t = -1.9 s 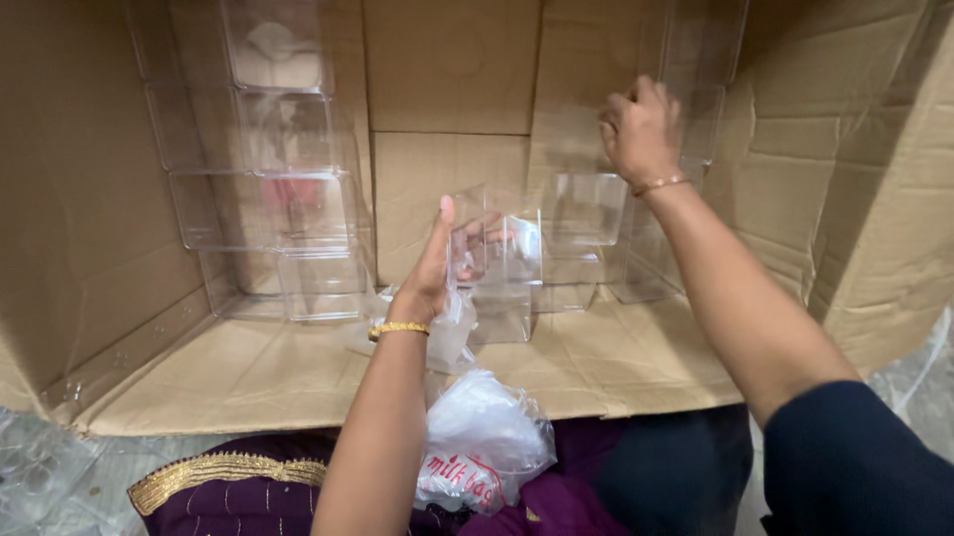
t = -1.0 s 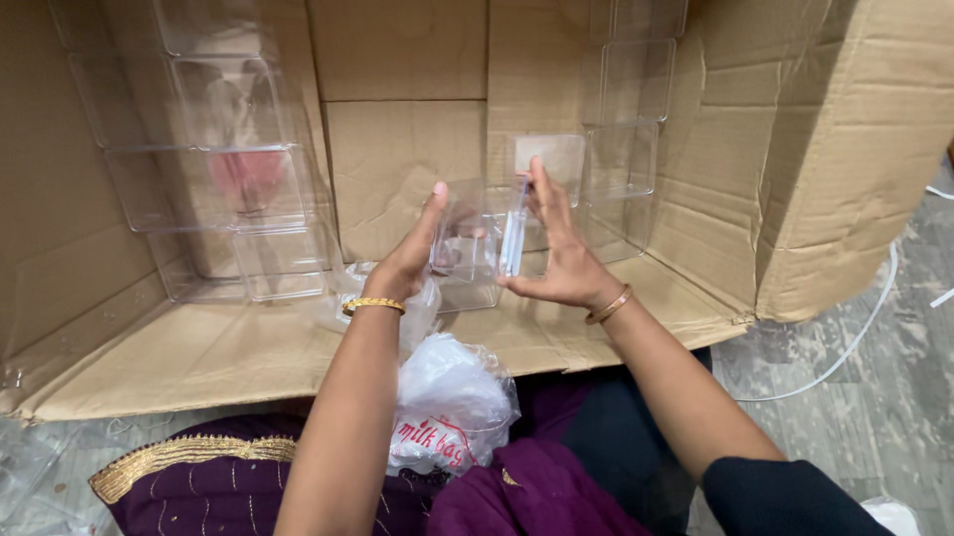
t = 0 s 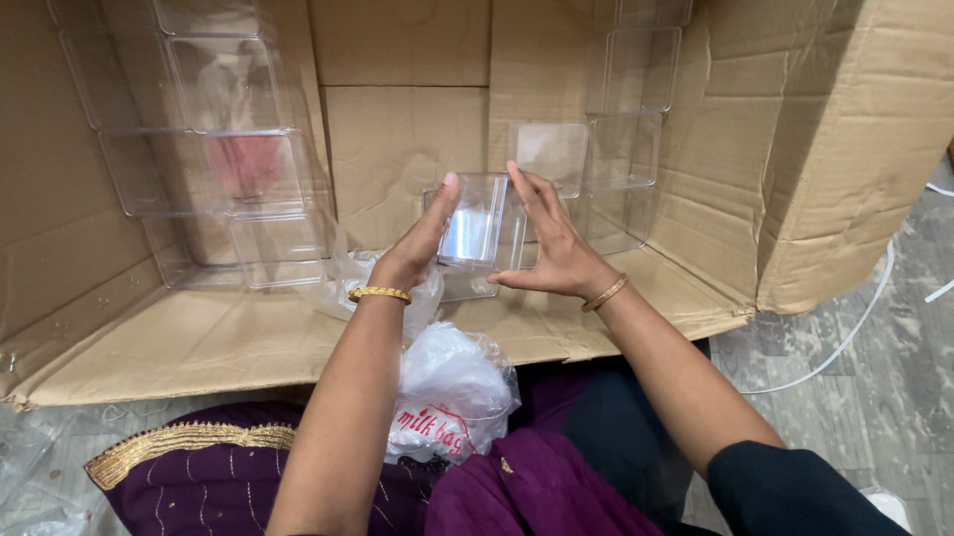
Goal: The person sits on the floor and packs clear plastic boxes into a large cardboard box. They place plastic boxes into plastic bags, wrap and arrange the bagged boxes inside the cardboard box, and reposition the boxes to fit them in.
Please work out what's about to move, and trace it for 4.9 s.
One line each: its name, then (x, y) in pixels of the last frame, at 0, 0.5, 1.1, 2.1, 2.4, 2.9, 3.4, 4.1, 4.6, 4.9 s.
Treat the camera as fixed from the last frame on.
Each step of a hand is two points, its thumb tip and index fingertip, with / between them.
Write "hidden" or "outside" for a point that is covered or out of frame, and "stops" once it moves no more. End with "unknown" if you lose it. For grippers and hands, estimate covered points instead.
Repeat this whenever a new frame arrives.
clear plastic box: (484, 223) (481, 215) (512, 203) (528, 256) (536, 248) stops
clear plastic box: (550, 156) (550, 156) (550, 156) (550, 156) (550, 156) (537, 165) (487, 242) (468, 273) stops
clear plastic box: (639, 70) (639, 70) (639, 70) (639, 70) (639, 70) (639, 70) (639, 70) (628, 76) (608, 58) (601, 196)
clear plastic box: (650, 13) (650, 13) (650, 13) (650, 13) (650, 13) (650, 13) (650, 13) (650, 13) outside (566, 86)
left hand: (448, 179)/(474, 193) (455, 166)/(491, 178) (475, 205)/(465, 173) (446, 267)/(421, 204) (438, 267)/(417, 202) (442, 267)/(416, 191) (422, 204)/(421, 202) (430, 212)/(421, 217) (441, 215)/(425, 209) (438, 209)/(427, 190)
right hand: (491, 286)/(511, 165) (498, 273)/(529, 149) (539, 206)/(542, 152) (554, 255)/(550, 209) (564, 184)/(568, 150) (560, 169)/(572, 121) (522, 224)/(526, 193) (598, 56)/outside (576, 34)/outside (561, 183)/(582, 175)

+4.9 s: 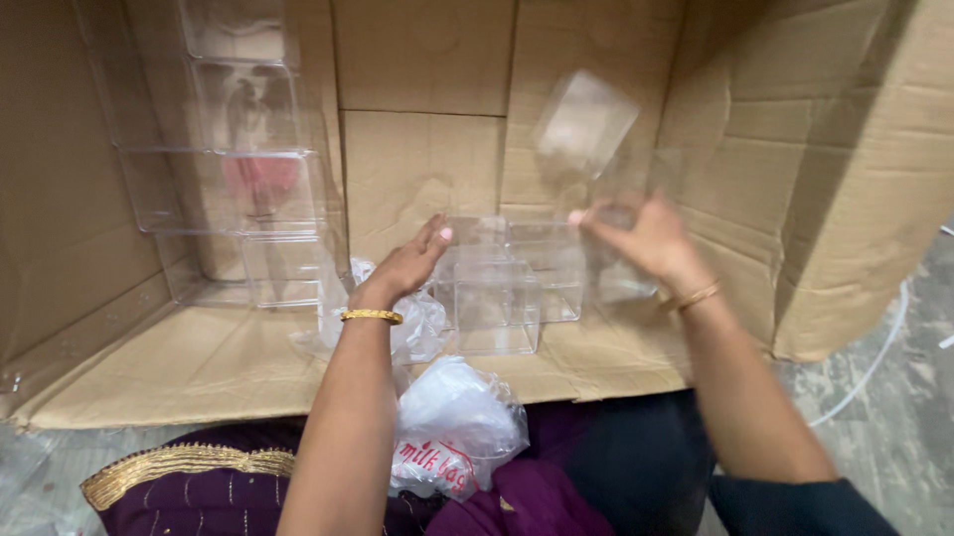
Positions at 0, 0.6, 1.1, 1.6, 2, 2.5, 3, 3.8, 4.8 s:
clear plastic box: (619, 238) (562, 314) (562, 314) (562, 314) (562, 314) (562, 314) hidden hidden hidden
clear plastic box: (586, 124) (555, 185) (580, 164) (487, 341) stops
clear plastic box: hidden hidden hidden hidden (628, 189) (637, 323) (590, 371) (638, 461) (638, 461)
clear plastic bag: (391, 317) (380, 321) (380, 322) (379, 324) (382, 323) (380, 316) (387, 291) (382, 359) (446, 421)
left hand: (450, 234)/(439, 212) (444, 230)/(435, 212) (437, 223)/(428, 255) (442, 226)/(430, 259) (441, 225)/(431, 256) (440, 227)/(429, 247) (398, 192)/(396, 204) (385, 221)/(406, 199) (488, 370)/(519, 333)
right hand: (576, 217)/(596, 208) (585, 190)/(601, 133) (594, 194)/(618, 141) (590, 212)/(587, 184) (645, 199)/(655, 144) (667, 327)/(627, 245) (600, 337)/(594, 283) (481, 457)/(466, 422) (490, 378)/(477, 338)

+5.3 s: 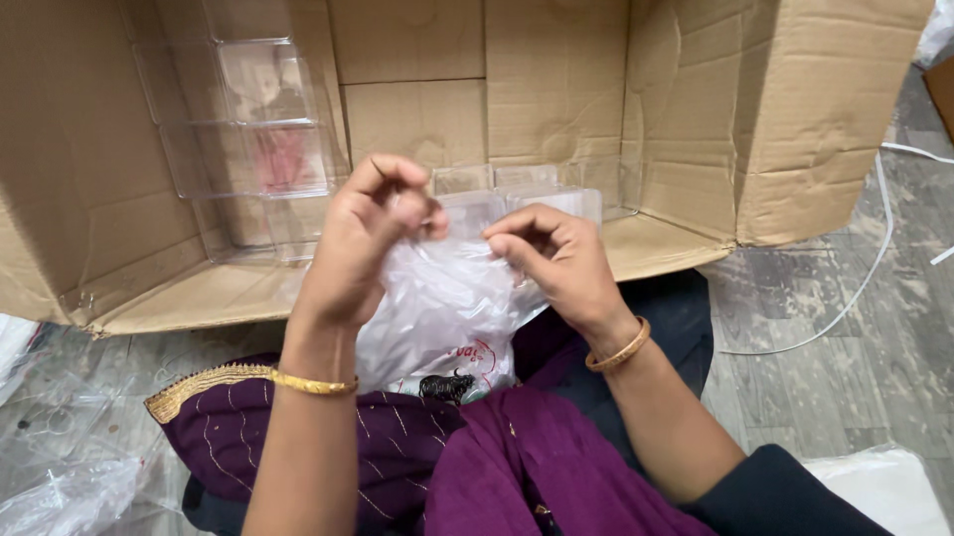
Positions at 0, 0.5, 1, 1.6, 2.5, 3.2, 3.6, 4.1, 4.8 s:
clear plastic box: (563, 208) (563, 208) (571, 219) (577, 227) (649, 307) (776, 321) hidden hidden hidden
clear plastic bag: (444, 298) (461, 281) (517, 268) (548, 251) (628, 324) (775, 320) hidden hidden hidden
clear plastic bag: hidden hidden hidden hidden (397, 276) (394, 284) (396, 287) (471, 289) (463, 318)
left hand: (424, 206)/(427, 180) (477, 211)/(487, 218) (482, 217)/(464, 228) (508, 202)/(515, 184) (570, 235)/(543, 265) (560, 194)/(570, 197) (535, 166)/(557, 174) (518, 236)/(525, 195) (387, 217)/(422, 202)
right hand: (493, 245)/(485, 236) (548, 212)/(539, 215) (664, 232)/(660, 234) (633, 195)/(612, 177) (674, 254)/(630, 254) (840, 348)/(817, 329) (796, 237)/(831, 217) (505, 271)/(502, 264) (539, 244)/(550, 250)

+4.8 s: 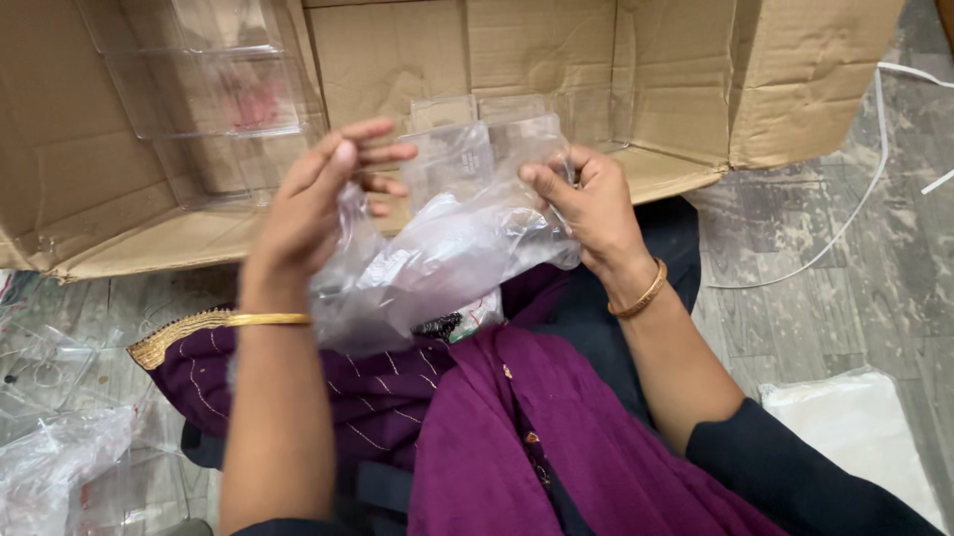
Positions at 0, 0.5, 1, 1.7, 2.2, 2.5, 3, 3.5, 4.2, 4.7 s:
clear plastic box: (450, 161) (450, 161) (450, 161) (450, 161) (450, 161) (437, 160) (481, 145) (513, 129) (694, 154) (743, 214)
clear plastic bag: (447, 253) (459, 243) (463, 243) (464, 246) (483, 228) (438, 200) (480, 178) (516, 137) (692, 162) (739, 217)
clear plastic bag: hidden hidden hidden hidden hidden hidden hidden (413, 213) (450, 220) (461, 215)
left hand: (360, 144)/(398, 130) (470, 150)/(481, 150) (472, 157)/(477, 144) (463, 162)/(474, 171) (431, 173)/(421, 195) (384, 133)/(375, 150) (425, 99)/(438, 120) (434, 32)/(437, 65) (466, 116)/(469, 106) (474, 75)/(499, 85)
right hand: (525, 174)/(536, 181) (521, 186)/(510, 181) (518, 180)/(522, 172) (515, 182)/(506, 177) (595, 179)/(585, 165) (497, 121)/(486, 110) (523, 101)/(507, 100) (561, 66)/(502, 73) (744, 152)/(703, 117) (795, 208)/(784, 208)

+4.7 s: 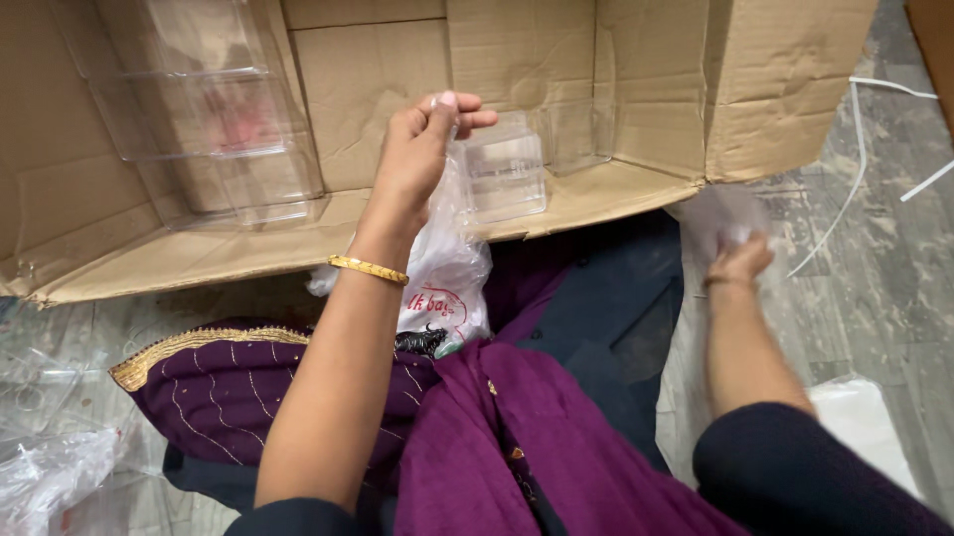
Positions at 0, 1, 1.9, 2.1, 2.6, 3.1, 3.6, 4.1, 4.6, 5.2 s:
clear plastic box: (505, 177) (505, 177) (505, 177) (505, 177) (505, 177) (505, 177) (505, 159) (517, 137) (587, 197) (735, 220)
clear plastic bag: (444, 231) (462, 222) (482, 251) (479, 233) (483, 226) (515, 225) (505, 223) (538, 155) (571, 216) (733, 225)
left hand: (453, 95)/(479, 104) (466, 118)/(480, 122) (506, 190)/(495, 167) (490, 196)/(491, 170) (488, 164)/(492, 150) (454, 169)/(444, 184) (458, 149)/(460, 133) (490, 71)/(488, 79) (500, 96)/(488, 104) (409, 230)/(394, 216)
right hand: (777, 217)/(767, 217) (505, 183)/(499, 183) (530, 190)/(532, 148) (553, 164)/(542, 149) (546, 179)/(530, 185) (636, 169)/(617, 181) (557, 135)/(541, 126) (551, 87)/(506, 84) (676, 185)/(633, 151) (807, 183)/(777, 177)

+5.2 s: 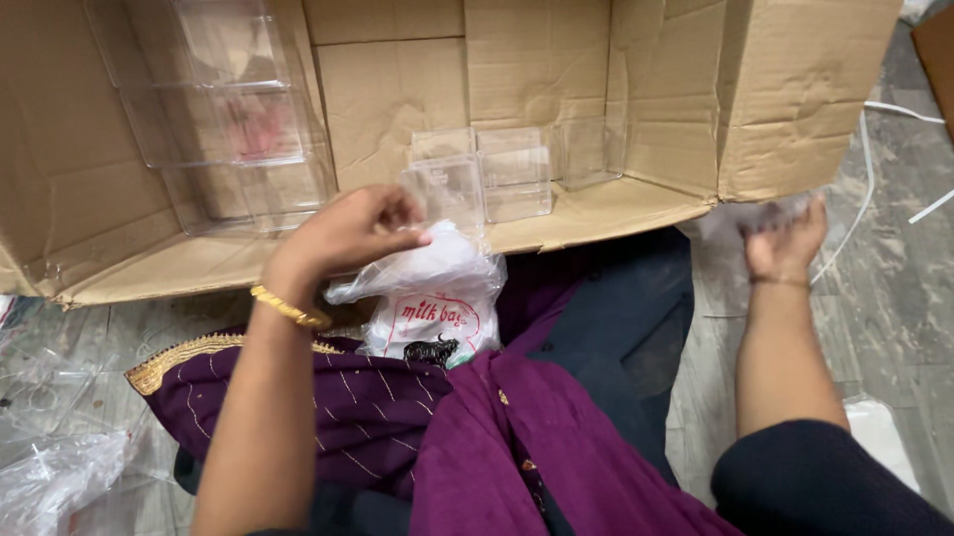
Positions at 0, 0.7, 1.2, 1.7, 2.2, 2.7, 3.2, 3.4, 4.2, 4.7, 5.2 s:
clear plastic box: (444, 194) (444, 194) hidden hidden hidden hidden hidden hidden (464, 125) (517, 118) (804, 238)
clear plastic bag: (425, 261) (427, 228) (444, 208) (452, 205) (474, 191) (476, 192) (466, 202) (451, 179) (470, 156) (512, 176) (803, 240)
left hand: (425, 241)/(410, 227) (435, 176)/(430, 178) (501, 130)/(495, 123) (470, 154)/(461, 128) (425, 133)/(433, 152) (486, 144)/(476, 81) (454, 166)/(460, 165) (408, 124)/(418, 141) (421, 79)/(428, 105) (464, 7)/(445, 59) (538, 57)/(527, 75)
right hand: (816, 203)/(786, 197) (772, 208)/(759, 201) (855, 191)/(879, 174) (530, 132)/(525, 112) (565, 104)/(546, 104) (529, 94)/(540, 95) (538, 85)/(521, 108) (536, 106)/(526, 151) (526, 87)/(505, 90) (593, 62)/(516, 87) (869, 269)/(826, 232)

